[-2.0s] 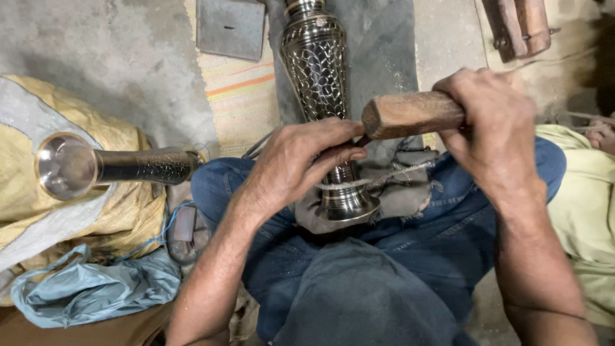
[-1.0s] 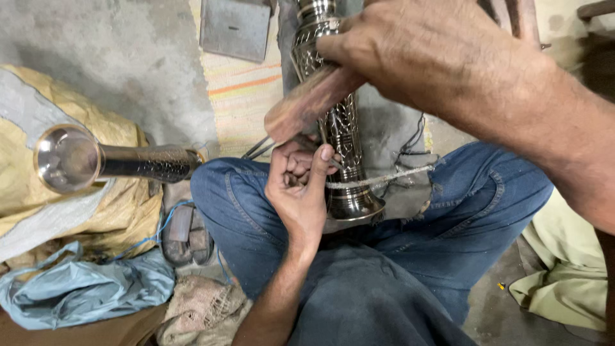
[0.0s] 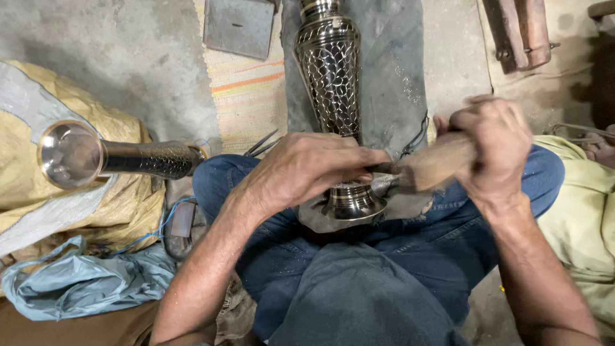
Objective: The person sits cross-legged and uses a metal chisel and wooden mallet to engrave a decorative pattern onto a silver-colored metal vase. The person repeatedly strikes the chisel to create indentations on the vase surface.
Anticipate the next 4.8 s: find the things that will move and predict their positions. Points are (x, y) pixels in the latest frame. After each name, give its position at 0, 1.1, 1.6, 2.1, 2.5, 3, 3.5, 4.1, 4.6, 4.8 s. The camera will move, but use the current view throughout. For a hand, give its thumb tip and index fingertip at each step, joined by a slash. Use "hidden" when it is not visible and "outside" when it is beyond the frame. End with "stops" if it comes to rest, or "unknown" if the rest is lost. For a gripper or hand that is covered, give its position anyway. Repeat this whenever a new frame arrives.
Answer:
wooden mallet: (452, 154) (508, 130) (457, 135) (420, 70) (334, 43) (358, 154) (382, 193) (421, 118) (418, 131) (434, 126)
metal chisel: (377, 170) (373, 145) (369, 155) (343, 134) (315, 137) (270, 150) (314, 133) (368, 124) stops
engraved silver metal vase: (336, 101) (336, 101) (336, 101) (336, 101) (336, 101) (336, 101) (332, 92) (331, 85) stops
left hand: (362, 180)/(386, 158) (360, 165)/(379, 141) (360, 169)/(375, 141) (341, 154)/(343, 130) (327, 145)/(320, 124) (290, 152)/(279, 144) (330, 138)/(318, 118) (372, 143)/(367, 111) (366, 147)/(362, 117) (369, 146)/(367, 116)
right hand: (438, 128)/(460, 122) (461, 112)/(486, 113) (464, 115)/(474, 112) (416, 92)/(437, 69) (359, 64)/(364, 36) (377, 176)/(368, 122) (382, 214)/(383, 178) (416, 145)/(429, 100) (411, 158)/(426, 122) (416, 152)/(438, 125)

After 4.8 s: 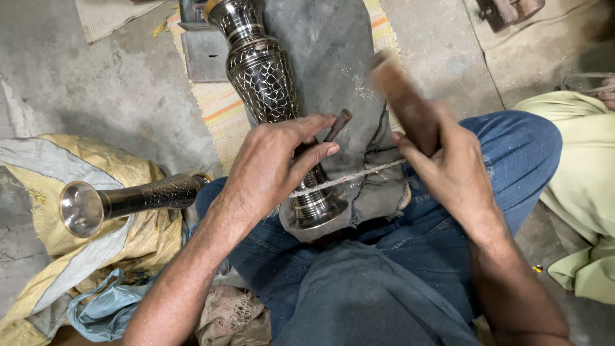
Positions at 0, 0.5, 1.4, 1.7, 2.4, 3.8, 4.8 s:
wooden mallet: (413, 111) (444, 156) (439, 152) (432, 166) (403, 62) (306, 120) (412, 69)
metal chisel: (333, 132) (350, 153) (352, 142) (362, 147) (318, 124) (289, 188) (324, 122)
left hand: (337, 149)/(333, 119) (347, 169)/(361, 142) (347, 162)/(358, 135) (348, 167)/(364, 143) (324, 144)/(314, 113) (305, 167)/(283, 156) (329, 139)/(325, 106)
right hand: (399, 142)/(418, 109) (419, 186)/(442, 176) (419, 173)/(442, 145) (422, 184)/(442, 157) (393, 105)/(408, 73) (329, 93)/(313, 70) (392, 96)/(415, 77)

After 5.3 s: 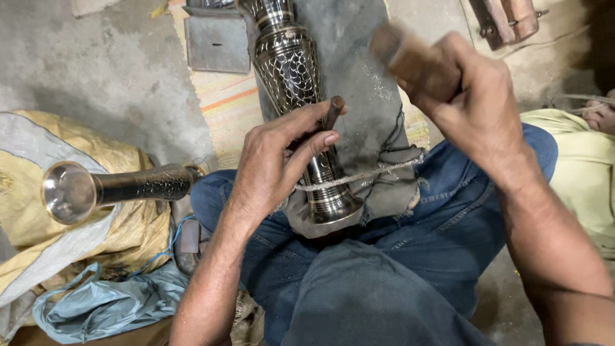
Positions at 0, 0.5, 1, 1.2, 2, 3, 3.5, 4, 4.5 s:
wooden mallet: (428, 69) (378, 58) (312, 64) (294, 81) (310, 124) (348, 90) (395, 95) (425, 111) (392, 62)
metal chisel: (329, 119) (315, 120) (293, 133) (290, 144) (290, 185) (306, 144) (329, 105) (351, 124) (308, 118)
left hand: (333, 140)/(331, 106) (323, 134)/(307, 107) (305, 141)/(291, 124) (302, 145)/(289, 141) (301, 160)/(288, 153) (316, 146)/(298, 138) (331, 130)/(326, 95) (348, 145)/(357, 114) (315, 132)/(304, 101)
right hand: (410, 87)/(434, 76) (384, 67)/(390, 33) (325, 50)/(346, 32) (326, 75)/(319, 51) (348, 88)/(350, 71) (393, 67)/(390, 55) (388, 111)/(399, 88) (405, 109)/(412, 102) (393, 75)/(408, 42)

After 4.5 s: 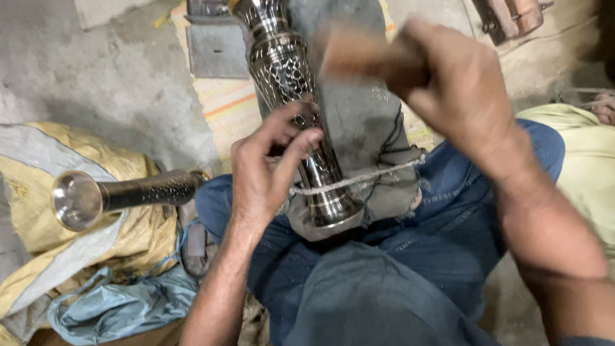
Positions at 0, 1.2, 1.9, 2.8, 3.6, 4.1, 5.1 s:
wooden mallet: (389, 62) (297, 97) (301, 96) (340, 66) (383, 226) (386, 155) (389, 62)
metal chisel: (307, 120) (293, 150) (291, 147) (297, 125) (283, 183) (312, 106) (323, 101)
left hand: (314, 135)/(303, 104) (302, 150)/(275, 144) (303, 147)/(281, 148) (317, 128)/(299, 119) (281, 183)/(270, 172) (321, 126)/(310, 96) (328, 119)/(317, 90)
right hand: (391, 75)/(405, 41) (317, 61)/(317, 48) (333, 57)/(337, 48) (361, 63)/(364, 40) (381, 223)/(365, 204) (386, 158)/(384, 136) (403, 91)/(409, 60)

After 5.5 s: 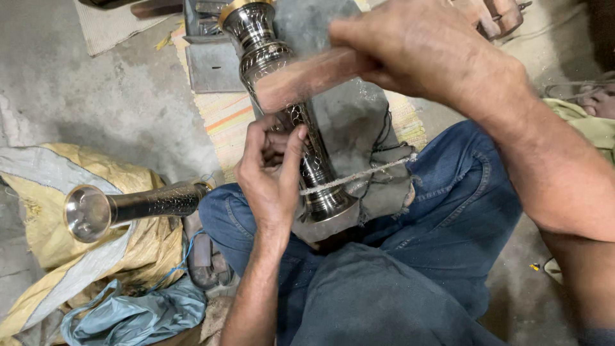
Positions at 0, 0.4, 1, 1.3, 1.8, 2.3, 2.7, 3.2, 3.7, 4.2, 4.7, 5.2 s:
wooden mallet: (336, 67) (357, 64) (412, 84) (415, 137) (433, 156) (424, 171) (422, 171) (442, 106) (405, 103) (311, 66) (303, 136) (330, 166)
metal chisel: (285, 125) (312, 113) (332, 109) (352, 120) (359, 133) (364, 146) (356, 152) (340, 123) (333, 121) (288, 139) (290, 192) hidden
left hand: (300, 131)/(280, 121) (322, 128)/(304, 102) (335, 129)/(330, 103) (349, 139)/(354, 114) (353, 151)/(363, 124) (351, 162)/(366, 140) (347, 164)/(365, 144) (337, 147)/(342, 113) (336, 140)/(333, 108) (301, 144)/(283, 134) (304, 168)/(278, 164) (314, 187)/(295, 189)
right hand: (359, 66)/(356, 46) (388, 99)/(374, 45) (403, 121)/(416, 98) (416, 167)/(423, 136) (414, 188)/(441, 166) (422, 200)/(440, 167) (424, 200)/(436, 164) (419, 127)/(444, 103) (414, 125)/(420, 94) (345, 67)/(340, 40) (335, 97)/(324, 76) (327, 139)/(355, 122)

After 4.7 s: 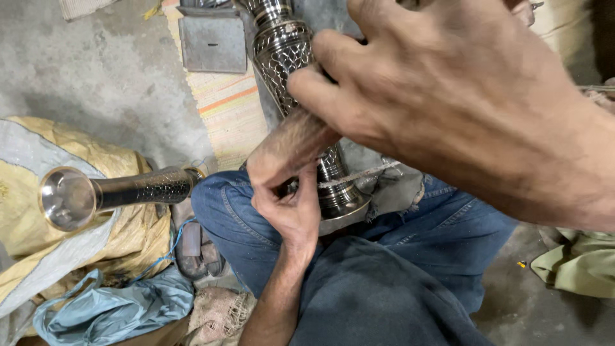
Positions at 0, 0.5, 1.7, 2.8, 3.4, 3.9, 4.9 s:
wooden mallet: (322, 127) (352, 161) (425, 115) (461, 113) (400, 63) (328, 67) (301, 156)
metal chisel: (291, 185) hidden (357, 131) (360, 131) (330, 117) (306, 133) hidden
left hand: (307, 160)/(280, 154) (316, 180)/(296, 181) (350, 152)/(362, 121) (354, 154)/(366, 122) (332, 140)/(329, 106) (311, 136)/(301, 133) (318, 174)/(295, 166)
right hand: (361, 87)/(353, 63) (350, 132)/(384, 116) (409, 128)/(426, 108) (428, 107)/(445, 105) (402, 83)/(422, 66) (361, 52)/(359, 40) (351, 94)/(331, 73)

